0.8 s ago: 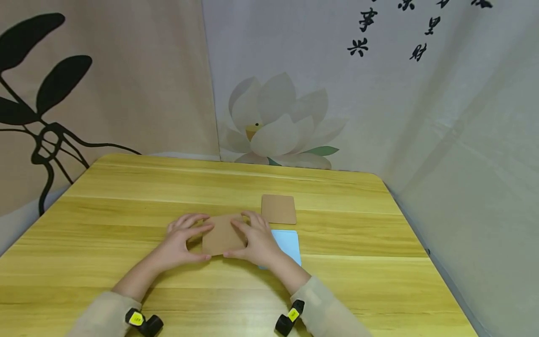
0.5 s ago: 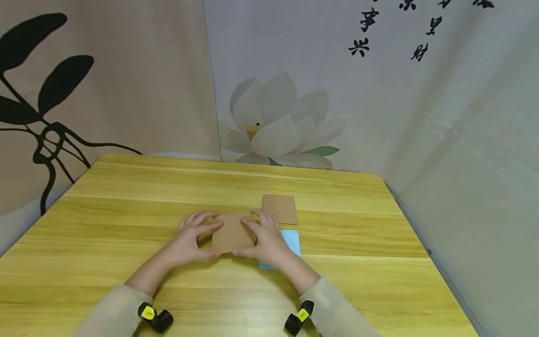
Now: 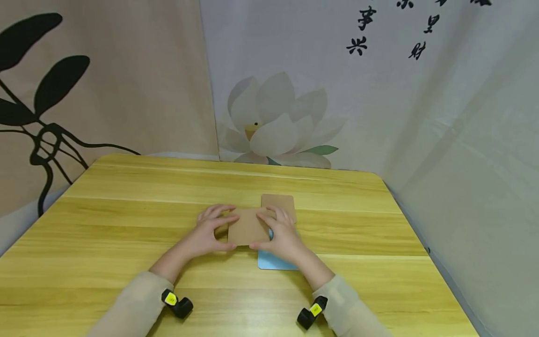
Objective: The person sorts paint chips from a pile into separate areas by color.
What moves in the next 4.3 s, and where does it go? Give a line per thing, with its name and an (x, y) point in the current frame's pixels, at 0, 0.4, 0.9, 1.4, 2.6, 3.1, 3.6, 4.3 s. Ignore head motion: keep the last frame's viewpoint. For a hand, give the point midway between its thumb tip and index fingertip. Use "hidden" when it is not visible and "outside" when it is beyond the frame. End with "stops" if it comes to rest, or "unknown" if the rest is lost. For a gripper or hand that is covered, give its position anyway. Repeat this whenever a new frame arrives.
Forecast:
brown square paint chip: (248, 227) (260, 219) (269, 214) (274, 211) (278, 207) stops
left hand: (233, 230) (245, 223) (254, 218) (260, 214) (265, 208) (265, 209) (265, 208) (264, 204)
right hand: (249, 228) (259, 221) (268, 217) (273, 212) (277, 207) (277, 207) (277, 207) (283, 201)

